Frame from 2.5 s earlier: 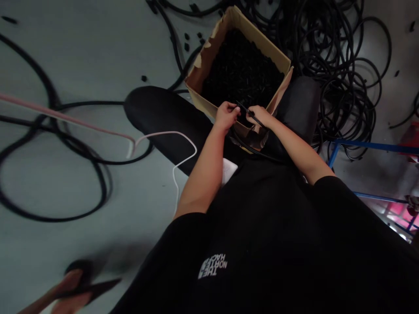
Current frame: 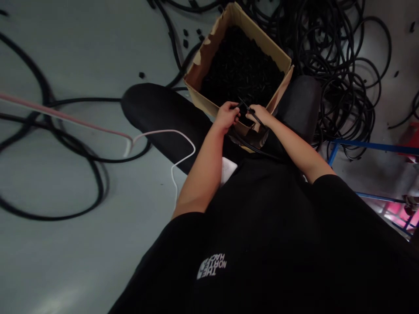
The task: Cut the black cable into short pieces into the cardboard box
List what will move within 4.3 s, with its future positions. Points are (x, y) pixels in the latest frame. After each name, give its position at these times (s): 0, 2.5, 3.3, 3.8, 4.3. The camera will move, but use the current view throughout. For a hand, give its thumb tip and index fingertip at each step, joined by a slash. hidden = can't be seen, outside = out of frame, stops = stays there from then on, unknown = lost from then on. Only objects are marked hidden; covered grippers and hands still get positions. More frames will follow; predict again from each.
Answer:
black scissors: (249, 111) (314, 151) (255, 109) (249, 108) (242, 107)
left hand: (243, 110)/(239, 106) (215, 83)/(217, 92) (235, 90)/(228, 100) (254, 104)/(242, 109) (244, 96)/(233, 101)
right hand: (248, 116)/(248, 115) (315, 164)/(302, 155) (247, 113)/(249, 110) unknown

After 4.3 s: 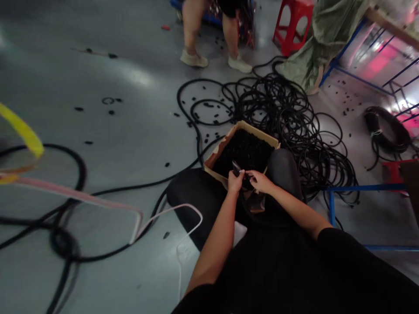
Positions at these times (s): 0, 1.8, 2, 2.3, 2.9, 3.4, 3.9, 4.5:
black scissors: (245, 175) (256, 175) (256, 176) (256, 174) (251, 181) stops
long black cable: (241, 196) (242, 191) (238, 192) (234, 188) (230, 201) (229, 203) stops
left hand: (247, 168)/(238, 173) (254, 164)/(253, 169) (243, 162)/(244, 166) (235, 166)/(239, 166) (241, 175)/(234, 177) (240, 178)/(236, 179) (249, 176)/(239, 178) (249, 175)/(242, 179)
right hand: (251, 181)/(243, 173) (256, 185)/(258, 181) (256, 184)/(259, 179) (250, 182)/(257, 178) (247, 188)/(250, 185) (246, 185)/(255, 186) stops

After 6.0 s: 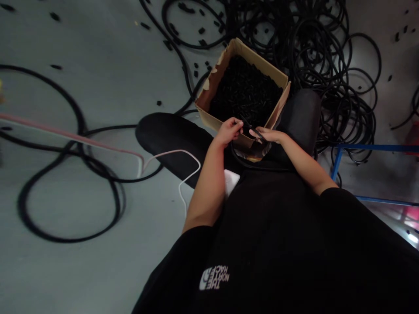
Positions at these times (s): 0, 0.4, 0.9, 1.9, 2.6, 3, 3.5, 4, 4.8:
right hand: (241, 130)/(256, 138) (246, 134)/(256, 136) (250, 136)/(255, 134) (253, 132)/(257, 129) (255, 138)/(255, 135) (256, 140)/(256, 138) (251, 132)/(256, 134) (253, 134)/(255, 133) (253, 137)/(256, 135)

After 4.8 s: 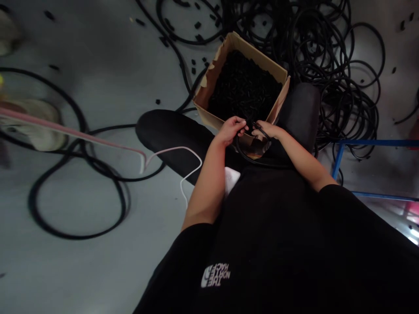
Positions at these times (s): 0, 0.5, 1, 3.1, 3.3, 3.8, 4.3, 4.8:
black scissors: (256, 126) (255, 125) (254, 124) (255, 141) (252, 142) (246, 136) (256, 121) (273, 119)
long black cable: (236, 146) (235, 143) (234, 145) (214, 115) (207, 122) (216, 125) (233, 130) (247, 132)
left hand: (251, 122)/(242, 122) (248, 116)/(237, 120) (248, 119)/(238, 122) (191, 97)/(199, 105) (191, 102)/(200, 109) (189, 94)/(207, 109) (212, 84)/(229, 106) (236, 98)/(242, 105)

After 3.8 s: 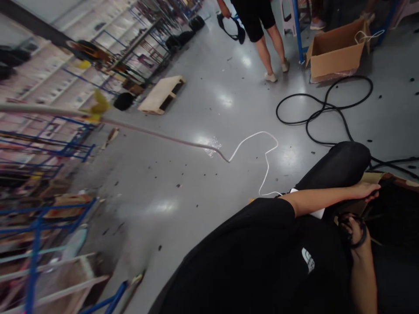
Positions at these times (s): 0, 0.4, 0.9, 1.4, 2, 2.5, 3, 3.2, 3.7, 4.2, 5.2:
black scissors: (354, 227) (377, 244) (387, 270) (390, 268) (377, 253) (378, 250) (378, 247) (374, 245) (371, 241) (372, 241) (375, 240)
long black cable: (360, 199) (360, 215) (356, 226) (348, 226) (347, 217) (345, 213) (345, 212) (344, 212) (342, 209) (341, 208) (342, 212)
left hand: (388, 183)/(377, 196) (412, 209)/(389, 217) (394, 220)/(390, 227) (398, 243)/(384, 236) (385, 240)/(376, 228) (378, 233)/(373, 225) (381, 228)/(375, 222) (379, 235)/(375, 225) (376, 225)/(372, 221) (377, 227)/(371, 221) (380, 236)/(374, 222)
right hand: (347, 216)/(348, 216) (364, 229)/(366, 229) (376, 254)/(377, 255) (376, 254)/(378, 254) (365, 234)/(371, 248) unknown

